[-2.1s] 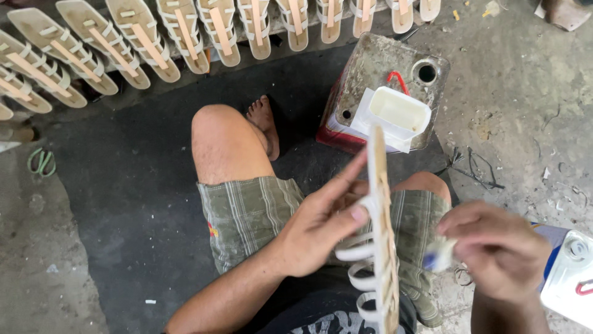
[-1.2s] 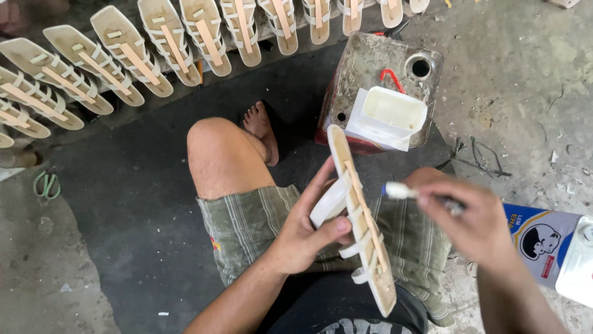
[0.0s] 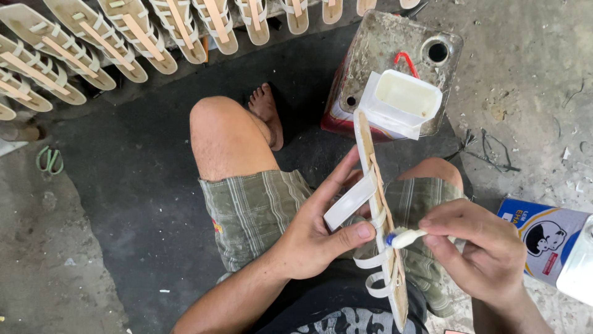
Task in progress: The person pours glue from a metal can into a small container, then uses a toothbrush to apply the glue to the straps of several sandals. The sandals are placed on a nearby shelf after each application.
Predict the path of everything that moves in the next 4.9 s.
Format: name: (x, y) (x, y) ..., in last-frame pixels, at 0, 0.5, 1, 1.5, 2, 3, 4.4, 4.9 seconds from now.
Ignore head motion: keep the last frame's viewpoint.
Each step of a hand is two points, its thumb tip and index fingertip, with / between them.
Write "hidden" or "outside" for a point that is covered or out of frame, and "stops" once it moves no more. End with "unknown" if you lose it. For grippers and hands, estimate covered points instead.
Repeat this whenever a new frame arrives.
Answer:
white and blue toothbrush: (417, 235) (454, 131) (450, 128) (413, 217) (419, 225) (426, 245) (489, 223) (393, 248)
white strappy sandal with tan sole: (378, 221) (371, 224) (360, 211) (374, 211) (378, 209) (381, 215) (339, 244) (320, 230)
left hand: (374, 230)/(357, 148) (333, 189)/(348, 165) (323, 206)/(346, 159) (370, 238)/(353, 149) (372, 235)/(353, 147) (370, 238)/(356, 151) (312, 205)/(388, 203) (311, 169)/(357, 207)
right hand: (425, 235)/(426, 225) (458, 138)/(459, 125) (455, 132)/(454, 129) (422, 228)/(419, 214) (436, 226)/(437, 216) (438, 242)/(440, 229) (451, 226)/(470, 214) (394, 247)/(379, 223)

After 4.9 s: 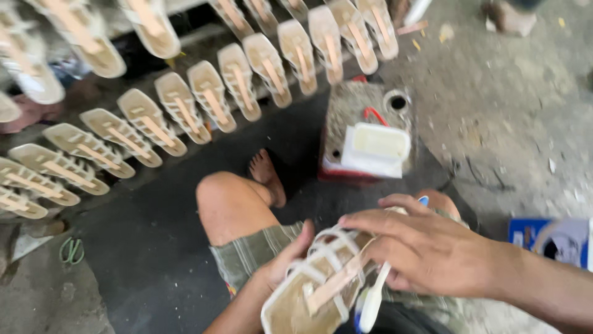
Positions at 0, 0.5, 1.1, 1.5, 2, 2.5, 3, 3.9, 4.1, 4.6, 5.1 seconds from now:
white and blue toothbrush: (382, 278) outside outside outside outside (416, 209) (427, 187) (396, 226) (383, 235) (389, 252) (387, 252)
white strappy sandal with tan sole: (326, 278) outside outside outside stops
white strappy sandal with tan sole: hidden outside outside outside outside (339, 185) (345, 253) (349, 230) stops
left hand: (304, 220)/(352, 248) (300, 160)/(289, 147) (297, 155)/(287, 143) (301, 165)/(289, 149) (307, 159)/(294, 146) (285, 205)/(301, 130) (328, 252)/(328, 208) (376, 279)/(339, 237) (381, 278)/(351, 241) stops
right hand: (385, 278)/(364, 257) outside outside outside outside (399, 209)/(413, 209) (431, 198)/(439, 186) (411, 237)/(403, 223) (397, 248)/(391, 235) (401, 254)/(398, 243) (401, 260)/(397, 248)

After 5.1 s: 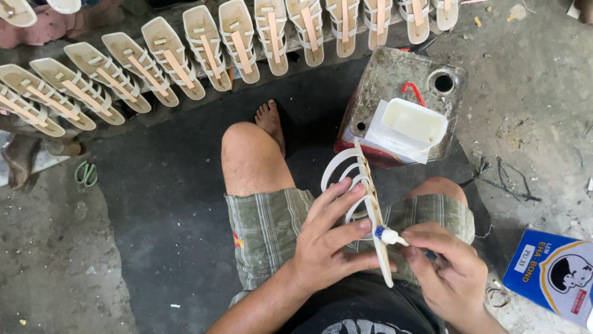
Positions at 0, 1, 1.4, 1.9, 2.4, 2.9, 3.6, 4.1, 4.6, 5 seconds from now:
white and blue toothbrush: (398, 239) (410, 244) (422, 222) (426, 193) (429, 194) (417, 228) (421, 229) (425, 231) (414, 246) (400, 227)
white strappy sandal with tan sole: (371, 212) (385, 237) (378, 250) (392, 250) (395, 251) (383, 251) (380, 250) (380, 248) (380, 248) (359, 234)
left hand: (390, 266)/(369, 221) (390, 300)/(374, 212) (364, 243)/(377, 180) (370, 248)/(385, 187) (373, 245)/(391, 187) (373, 238)/(386, 183) (370, 225)/(379, 178) (368, 222)/(374, 174) (354, 224)/(378, 181) (314, 186)/(353, 173)
right hand: (412, 250)/(410, 238) (421, 251)/(425, 241) (430, 228)/(430, 218) (434, 203)/(438, 195) (441, 200)/(445, 194) (429, 226)/(434, 217) (431, 227)/(437, 217) (446, 229)/(450, 224) (431, 236)/(429, 227) (423, 228)/(421, 215)

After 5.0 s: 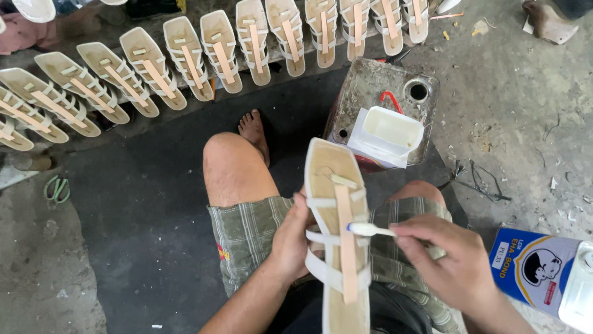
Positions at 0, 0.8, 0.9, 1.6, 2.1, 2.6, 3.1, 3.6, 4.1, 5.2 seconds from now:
white and blue toothbrush: (382, 231) (422, 172) (412, 198) (394, 239) (401, 245) (387, 279) (421, 139) (430, 165) (391, 238) (403, 262)
white strappy sandal with tan sole: (342, 239) (351, 239) (357, 241) (364, 238) (363, 237) (337, 228) (364, 272) (336, 225) (351, 224) (346, 215)
left hand: (297, 194)/(335, 180) (336, 228)/(327, 173) (345, 235)/(332, 176) (357, 247)/(334, 176) (356, 247)/(333, 174) (321, 229)/(302, 164) (319, 322)/(361, 234) (335, 255)/(310, 175) (357, 268)/(315, 170) (356, 255)/(306, 163)
right hand: (403, 231)/(401, 219) (436, 180)/(431, 173) (422, 202)/(413, 189) (405, 240)/(405, 230) (416, 246)/(418, 235) (399, 271)/(397, 258) (428, 144)/(426, 137) (443, 171)/(443, 166) (402, 238)/(404, 229) (416, 262)/(417, 249)

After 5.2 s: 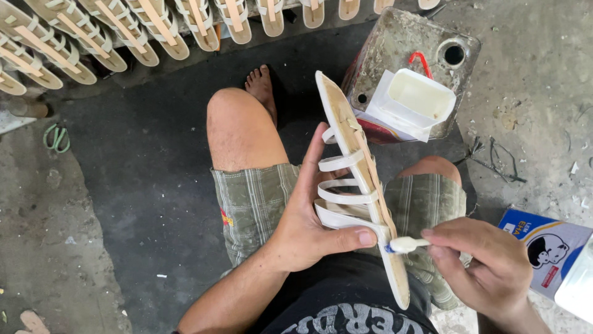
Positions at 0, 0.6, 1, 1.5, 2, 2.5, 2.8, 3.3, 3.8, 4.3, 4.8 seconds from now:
white and blue toothbrush: (417, 243) (418, 259) (426, 270) (483, 233) (442, 100) (436, 170) (400, 200) (406, 226) (434, 189) (438, 184) (440, 195)
white strappy sandal with tan sole: (362, 190) (359, 190) (353, 183) (391, 170) (362, 169) (364, 165) (377, 168) (377, 165) (400, 199) (408, 216) (410, 232)
left hand: (371, 236)/(321, 128) (366, 231)/(320, 129) (360, 216)/(316, 127) (389, 216)/(385, 153) (369, 195)/(343, 140) (357, 192)/(346, 188) (367, 205)/(370, 208) (370, 199)/(374, 193) (390, 228)/(392, 178) (397, 240)/(403, 170) (399, 238)/(404, 160)
right hand: (432, 244)/(435, 232) (430, 255)/(435, 243) (434, 269)/(436, 253) (437, 201)/(453, 199) (448, 111)/(445, 103) (443, 180)/(438, 168) (411, 216)/(408, 204) (416, 234)/(421, 223) (439, 203)/(443, 189) (443, 196)/(448, 184) (452, 200)/(459, 191)

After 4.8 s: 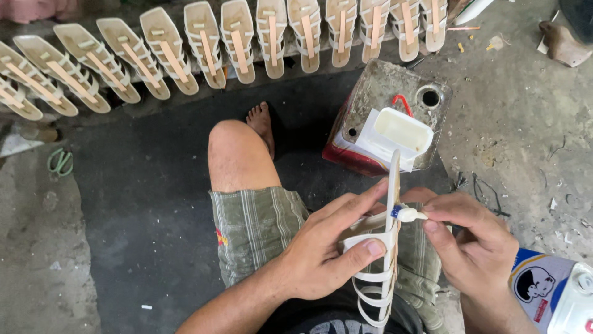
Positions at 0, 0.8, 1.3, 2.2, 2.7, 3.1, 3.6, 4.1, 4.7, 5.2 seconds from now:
white and blue toothbrush: (417, 215) (418, 234) (419, 230) (426, 141) (427, 192) (398, 232) (402, 233) (405, 262) (405, 258) (410, 268)
white strappy sandal with tan sole: (388, 241) (388, 242) (389, 242) (362, 250) (362, 232) (372, 238) (374, 239) (369, 231) stops
left hand: (379, 247)/(382, 181) (378, 238)/(377, 175) (379, 238)/(378, 175) (332, 211)/(352, 197) (347, 227)/(338, 176) (364, 235)/(352, 176) (368, 243)/(357, 179) (357, 228)/(344, 170) stops
right hand: (427, 221)/(432, 211) (426, 235)/(433, 225) (428, 232)/(437, 224) (434, 148)/(432, 141) (436, 201)/(434, 190) (407, 238)/(410, 227) (416, 238)/(418, 228) (414, 260)/(415, 250) (416, 256)/(420, 246) (421, 266)/(425, 254)

